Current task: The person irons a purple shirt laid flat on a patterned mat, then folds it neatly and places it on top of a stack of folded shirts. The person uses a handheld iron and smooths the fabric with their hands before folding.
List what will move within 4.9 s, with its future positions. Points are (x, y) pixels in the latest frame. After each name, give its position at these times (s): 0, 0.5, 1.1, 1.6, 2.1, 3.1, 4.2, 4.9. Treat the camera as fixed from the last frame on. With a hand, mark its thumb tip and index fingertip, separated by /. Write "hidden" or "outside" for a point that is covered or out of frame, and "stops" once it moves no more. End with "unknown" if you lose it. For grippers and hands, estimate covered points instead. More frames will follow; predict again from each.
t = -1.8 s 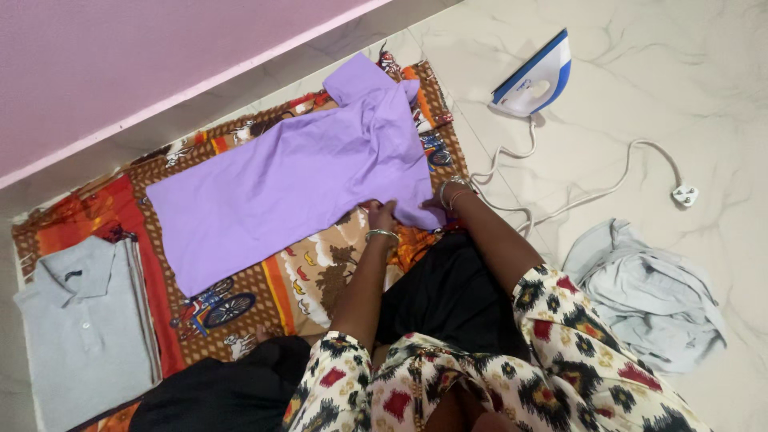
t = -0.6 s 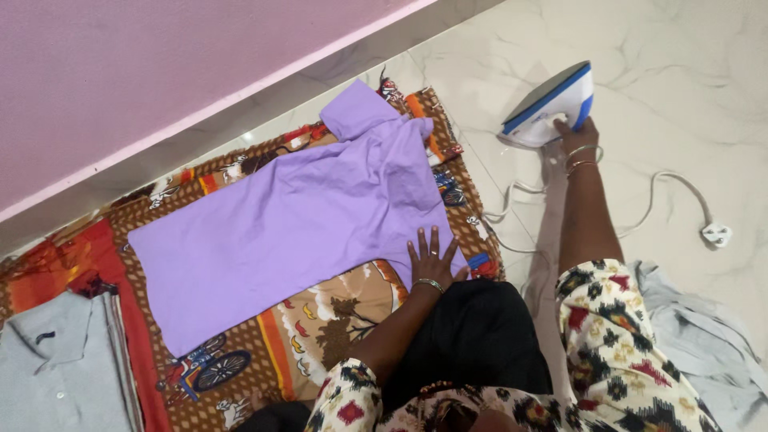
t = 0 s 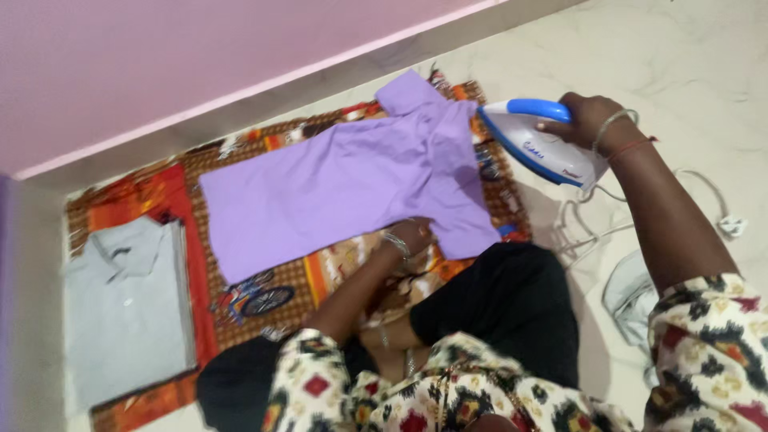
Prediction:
purple polo shirt: (354, 180) (354, 180) (338, 180) (344, 184) (341, 182) (344, 184) stops
blue and white iron: (540, 142) (352, 218) (307, 236) (287, 252) (271, 255) (260, 255) (300, 250) (320, 233)
left hand: (435, 230)/(432, 218) (212, 278)/(215, 283) (234, 277)/(227, 273) (236, 281)/(228, 274) (236, 289)/(230, 279) (239, 293)/(208, 270) (234, 296)/(226, 265) (232, 296)/(223, 265)
right hand: (539, 131)/(564, 115) (334, 209)/(346, 187) (298, 234)/(307, 214) (282, 255)/(283, 235) (262, 261)/(268, 241) (244, 257)/(254, 237) (292, 248)/(303, 229) (309, 229)/(308, 201)

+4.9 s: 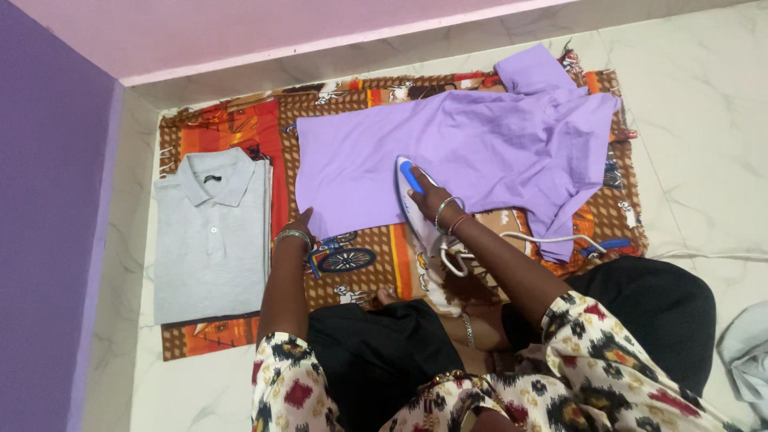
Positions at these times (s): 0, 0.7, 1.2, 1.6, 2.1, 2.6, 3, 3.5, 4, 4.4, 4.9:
purple polo shirt: (462, 154) (446, 147) (442, 149) (443, 146) (445, 150) (450, 152) (451, 146) (449, 141) stops
blue and white iron: (416, 199) (448, 202) (458, 199) (463, 200) (463, 200) (463, 200) (463, 200) (463, 200) (466, 187) (494, 183) (487, 186)
left hand: (315, 242)/(310, 209) (309, 240)/(308, 206) (308, 236)/(304, 207) (315, 229)/(309, 210) (456, 226)/(458, 211) (523, 267)/(519, 262) (549, 255)/(547, 248) (525, 258)/(530, 246) (364, 212)/(339, 193) (361, 222)/(330, 201) (360, 223)/(331, 201)
right hand: (409, 193)/(414, 164) (451, 178)/(460, 158) (474, 187)/(474, 171) (544, 221)/(544, 217) (594, 230)/(594, 227) (599, 231)/(603, 227) (583, 224)/(595, 222) (504, 206)/(494, 167) (466, 185)/(460, 165) (493, 178)/(491, 161) (573, 167)/(599, 150)

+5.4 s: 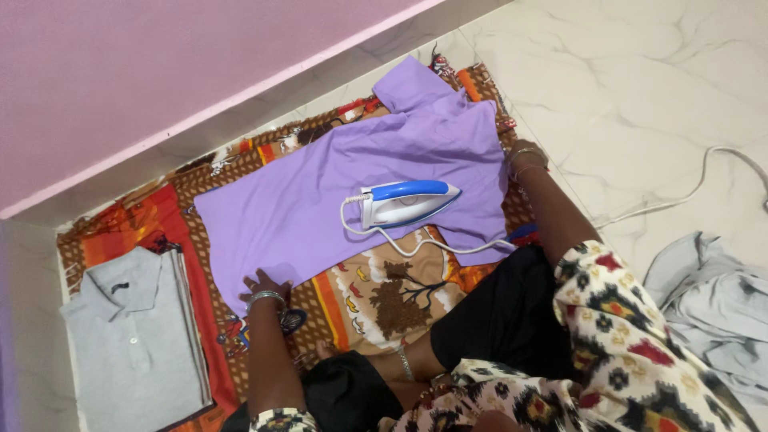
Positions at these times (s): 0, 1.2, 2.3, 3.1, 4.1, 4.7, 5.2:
purple polo shirt: (354, 168) (372, 189) stops
blue and white iron: (408, 204) (457, 185) (525, 166) (483, 204) (516, 224) (540, 197) (532, 191)
left hand: (292, 280)/(255, 266) (295, 281)/(259, 267) (472, 274)/(469, 268) (445, 297)/(445, 283) (344, 271)/(308, 252) stops
right hand: (505, 160)/(513, 155) (456, 171)/(452, 164) (531, 165)/(537, 131) (491, 188)/(476, 183) (512, 204)/(500, 207) (547, 192)/(541, 171) (521, 178)/(536, 167)

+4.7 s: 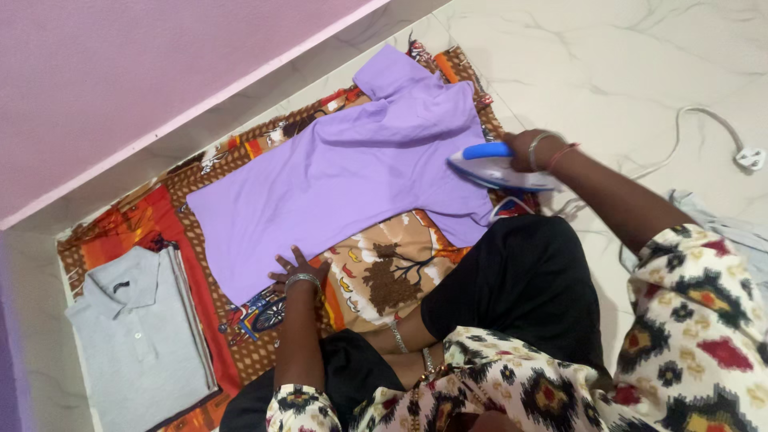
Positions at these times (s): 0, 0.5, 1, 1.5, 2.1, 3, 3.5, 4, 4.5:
blue and white iron: (499, 167) (494, 164) (605, 88) (596, 114) (572, 123) stops
left hand: (330, 260)/(294, 247) (328, 262)/(290, 248) (326, 261)/(289, 247) (326, 264)/(288, 250) (308, 252)/(285, 241) (331, 274)/(336, 273) (400, 309)/(378, 305) (391, 312)/(374, 308) (241, 302)/(230, 306)
right hand: (515, 164)/(508, 145) (492, 155)/(507, 143) (598, 116)/(617, 103) (586, 134)/(605, 128) (489, 162)/(492, 159) (459, 216)/(469, 209) (458, 263)/(470, 249) (460, 260)/(464, 254) (452, 241)/(467, 230)

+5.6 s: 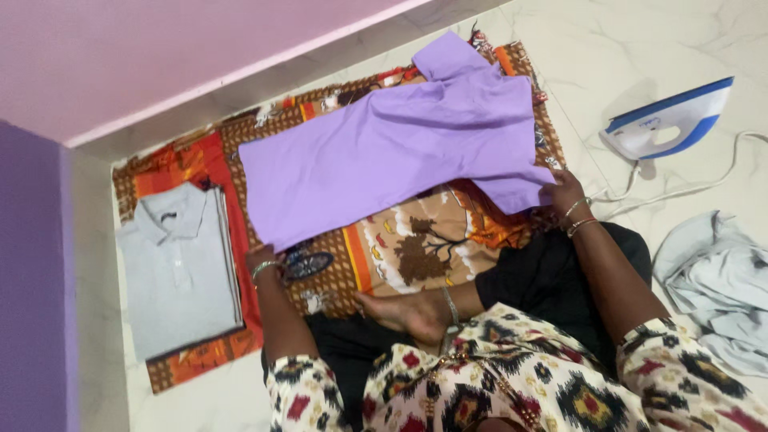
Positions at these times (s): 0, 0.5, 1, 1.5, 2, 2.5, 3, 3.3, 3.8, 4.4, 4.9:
purple polo shirt: (402, 146) (402, 151) (417, 165) (410, 169) (404, 159) (397, 168) (398, 158) (403, 164) (406, 157) (426, 186) (428, 187)
left hand: (271, 239)/(267, 244) (268, 229)/(255, 221) (266, 277)/(257, 262) (267, 254)/(266, 252) (271, 236)/(261, 239) (259, 256)/(260, 259) (258, 260)/(260, 256) (264, 265)/(261, 261) (254, 259)/(254, 260) (276, 291)/(274, 286) (286, 280)/(282, 279)
right hand: (540, 189)/(544, 173) (552, 181)/(543, 170) (598, 206)/(587, 199) (571, 142)/(560, 129) (539, 143)/(554, 132) (536, 148)/(541, 146) (548, 129)/(551, 135) (545, 145)/(552, 146) (559, 138)/(561, 139) (582, 168)/(591, 166) (593, 204)/(595, 197)

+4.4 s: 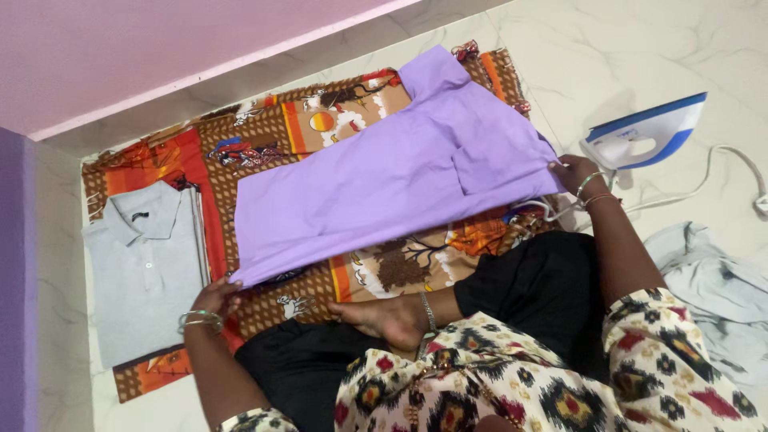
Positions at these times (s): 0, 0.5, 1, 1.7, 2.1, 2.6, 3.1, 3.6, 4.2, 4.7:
left hand: (242, 283)/(241, 278) (253, 272)/(250, 271) (304, 255)/(299, 247) (269, 273)/(260, 267) (247, 266)/(245, 267) (266, 290)/(254, 296) (258, 283)/(256, 279) (251, 271)/(251, 266) (388, 245)/(382, 218) (380, 239)/(373, 214)
right hand: (547, 167)/(555, 166) (556, 202)/(558, 196) (626, 228)/(630, 226) (500, 142)/(504, 139) (494, 113)/(504, 108) (538, 166)/(547, 159) (544, 145)/(546, 145) (532, 151)/(532, 141) (431, 185)/(431, 161) (456, 158)/(461, 135)

